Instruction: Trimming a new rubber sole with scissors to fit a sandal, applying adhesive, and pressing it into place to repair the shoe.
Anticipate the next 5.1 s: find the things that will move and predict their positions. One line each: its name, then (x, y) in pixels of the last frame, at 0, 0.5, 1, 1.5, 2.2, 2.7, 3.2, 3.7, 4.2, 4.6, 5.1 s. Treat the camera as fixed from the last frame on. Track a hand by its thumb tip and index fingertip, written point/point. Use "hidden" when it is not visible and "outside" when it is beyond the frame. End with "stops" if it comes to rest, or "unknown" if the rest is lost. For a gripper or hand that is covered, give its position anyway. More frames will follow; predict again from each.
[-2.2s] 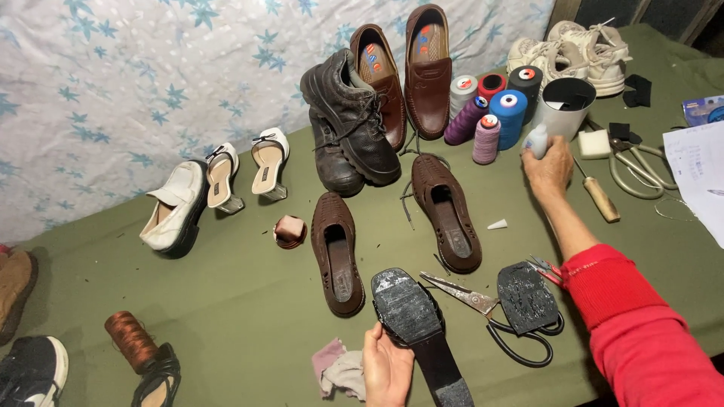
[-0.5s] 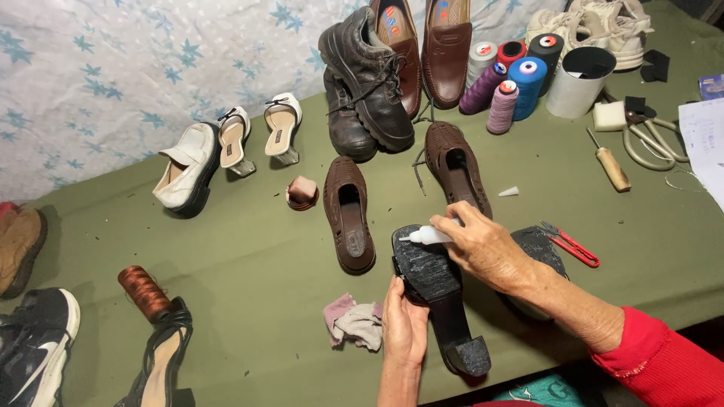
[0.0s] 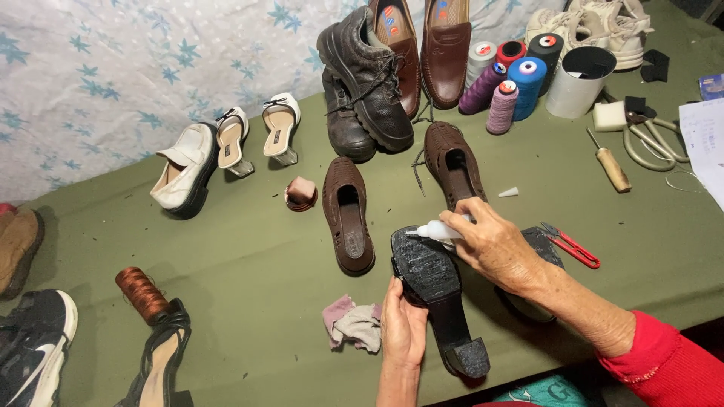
small white glue bottle: (438, 232) (465, 260) (455, 280) (457, 283) (458, 282) (463, 260) (449, 246) (455, 237) (453, 223) (436, 243) (493, 196)
right hand: (465, 239)/(444, 217) (487, 270)/(468, 244) (479, 288)/(458, 264) (484, 290)/(461, 270) (484, 287)/(459, 266) (490, 268)/(467, 245) (475, 256)/(452, 232) (476, 247)/(458, 221) (476, 234)/(457, 209) (460, 247)/(439, 225) (497, 214)/(496, 190)

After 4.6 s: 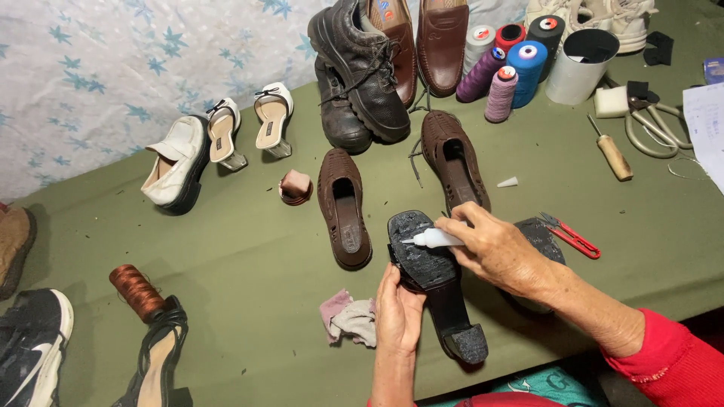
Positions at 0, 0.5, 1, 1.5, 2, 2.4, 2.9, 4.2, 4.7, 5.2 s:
black block-heeled sandal: (439, 288) (436, 286) (435, 291) (430, 292) (428, 290) (427, 288) (434, 289) (425, 298) stops
small white glue bottle: (436, 239) (493, 189) (558, 99) (543, 98) stops
black rubber sole piece: (541, 241) (541, 241) (541, 241) (541, 241) (541, 241) (535, 248) (444, 221) (383, 251) (397, 256) (409, 255)
left hand: (397, 268)/(403, 252) (396, 268)/(400, 253) (393, 272)/(400, 257) (390, 274)/(396, 260) (388, 271)/(393, 258) (388, 272)/(390, 257) (391, 278)/(388, 266) (390, 278)/(396, 262) (409, 276)/(398, 257) (412, 277)/(401, 255)
right hand: (460, 242)/(438, 220) (497, 207)/(496, 183) (549, 112)/(565, 102) (545, 116)/(572, 92) (558, 266)/(577, 259) (553, 256)/(559, 258) (466, 222)/(467, 221) (413, 270)/(408, 266) (445, 258)/(413, 251) (438, 251)/(433, 208)

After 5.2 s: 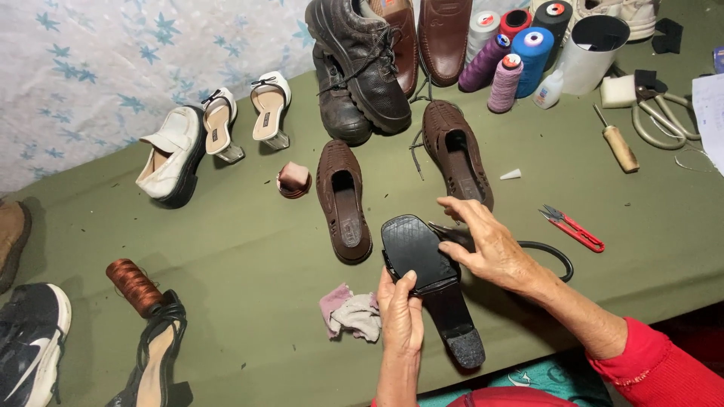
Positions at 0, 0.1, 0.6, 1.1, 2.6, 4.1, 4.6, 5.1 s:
black block-heeled sandal: (433, 292) (433, 291) (447, 293) (452, 295) (436, 295) (423, 294) (431, 291) (438, 292)
black rubber sole piece: (416, 252) (416, 251) (437, 254) (446, 257) (424, 252) (401, 261) (414, 252) (422, 251)
left hand: (415, 273)/(404, 251) (417, 273)/(406, 248) (431, 276)/(419, 252) (436, 280)/(419, 256) (414, 273)/(405, 246) (395, 285)/(382, 253) (422, 279)/(397, 246) (428, 277)/(411, 252)
right hand: (442, 246)/(438, 203) (440, 256)/(438, 204) (435, 237)/(431, 187) (430, 238)/(429, 177) (434, 259)/(435, 196) (428, 284)/(439, 219) (435, 276)/(442, 208) (431, 265)/(436, 202)

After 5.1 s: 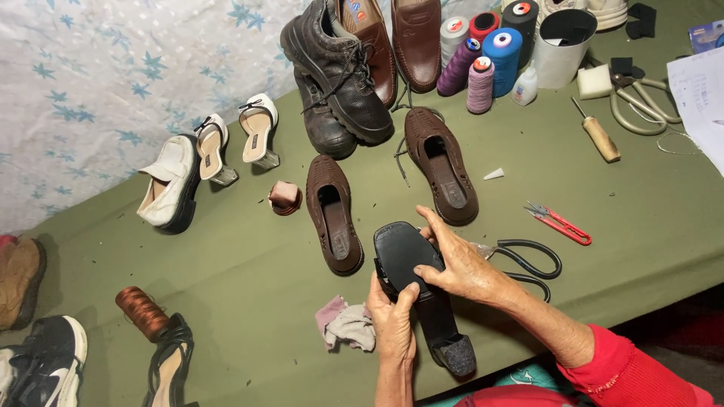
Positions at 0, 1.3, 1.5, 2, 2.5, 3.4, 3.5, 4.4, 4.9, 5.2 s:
black rubber sole piece: (407, 259) (398, 251) (398, 252) (397, 251) (400, 261) (394, 265) (391, 266) (389, 262) (386, 266) (391, 270)
left hand: (415, 284)/(398, 260) (388, 275)/(395, 266) (389, 275)/(395, 267) (383, 277)/(386, 265) (407, 280)/(393, 259) (399, 286)/(393, 260) (403, 287)/(394, 258) (395, 290)/(400, 276) (396, 293)/(392, 263) (402, 294)/(388, 260)
right hand: (418, 272)/(419, 209) (408, 278)/(406, 259) (409, 277)/(406, 259) (424, 269)/(401, 264) (418, 251)/(393, 243) (428, 290)/(426, 228) (429, 293)/(426, 231) (444, 302)/(437, 289) (446, 302)/(427, 295) (431, 315)/(430, 282)

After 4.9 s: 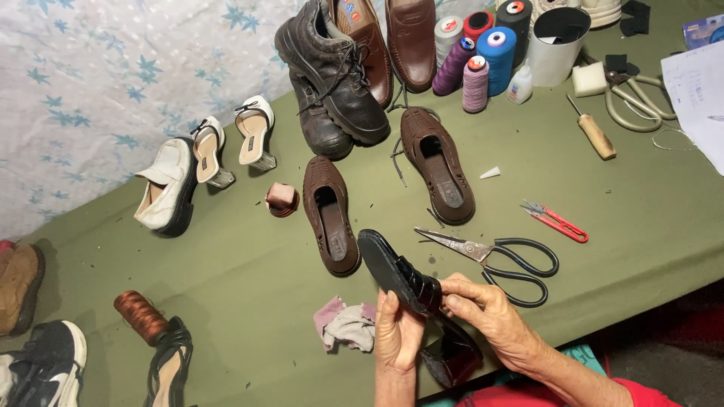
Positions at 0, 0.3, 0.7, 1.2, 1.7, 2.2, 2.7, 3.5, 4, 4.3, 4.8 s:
black block-heeled sandal: (422, 309) (419, 303) (421, 305) (416, 321) (421, 321) (430, 308) (437, 311) (430, 302) (421, 313) stops
black rubber sole piece: (384, 267) (389, 271) (395, 270) (401, 289) (413, 290) (438, 291) (450, 296) (440, 285) (400, 268) stops
left hand: (395, 294)/(390, 264) (400, 294)/(386, 261) (405, 296)/(382, 265) (401, 316)/(380, 276) (408, 316)/(379, 281) (431, 317)/(402, 285) (440, 318)/(421, 288) (431, 307)/(407, 279) (399, 295)/(390, 271) (400, 296)/(377, 281) (402, 299)/(406, 272)
right hand: (444, 302)/(425, 295) (429, 316)/(428, 283) (431, 299)/(429, 285) (435, 302)/(425, 275) (437, 286)/(426, 273) (442, 273)/(438, 262) (445, 271)/(449, 261) (445, 282)/(438, 212) (450, 288)/(448, 262) (433, 302)/(446, 291) (446, 288)/(449, 283)

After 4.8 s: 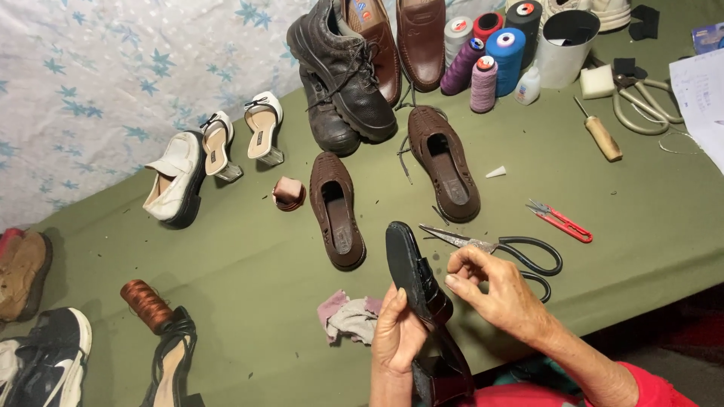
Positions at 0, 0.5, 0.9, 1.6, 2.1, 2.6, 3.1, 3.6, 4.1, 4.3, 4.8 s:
black block-heeled sandal: (427, 309) (427, 311) (422, 305) (424, 293) (430, 297) (444, 300) (419, 296) (391, 306) (386, 314) (389, 320) (406, 316)
black rubber sole piece: (404, 265) (399, 261) (395, 259) (404, 250) (419, 258) (451, 270) (408, 261) (368, 269) (355, 273) (356, 279) (386, 280)
left hand: (405, 292)/(410, 266) (403, 291)/(408, 275) (396, 286)/(400, 265) (403, 278)/(384, 262) (421, 282)/(402, 258) (445, 292)/(425, 267) (405, 285)/(382, 268) (369, 293)/(370, 274) (362, 300)/(361, 280) (365, 307)/(364, 285) (391, 310)/(382, 273)
right hand: (449, 281)/(453, 277) (451, 289)/(448, 278) (435, 300)/(442, 279) (448, 276)/(448, 252) (444, 259)/(444, 254) (452, 250)/(445, 255) (567, 207)/(577, 197) (464, 244)/(471, 251) (408, 305)/(407, 298) (408, 312)/(412, 307) (423, 302)/(420, 279)

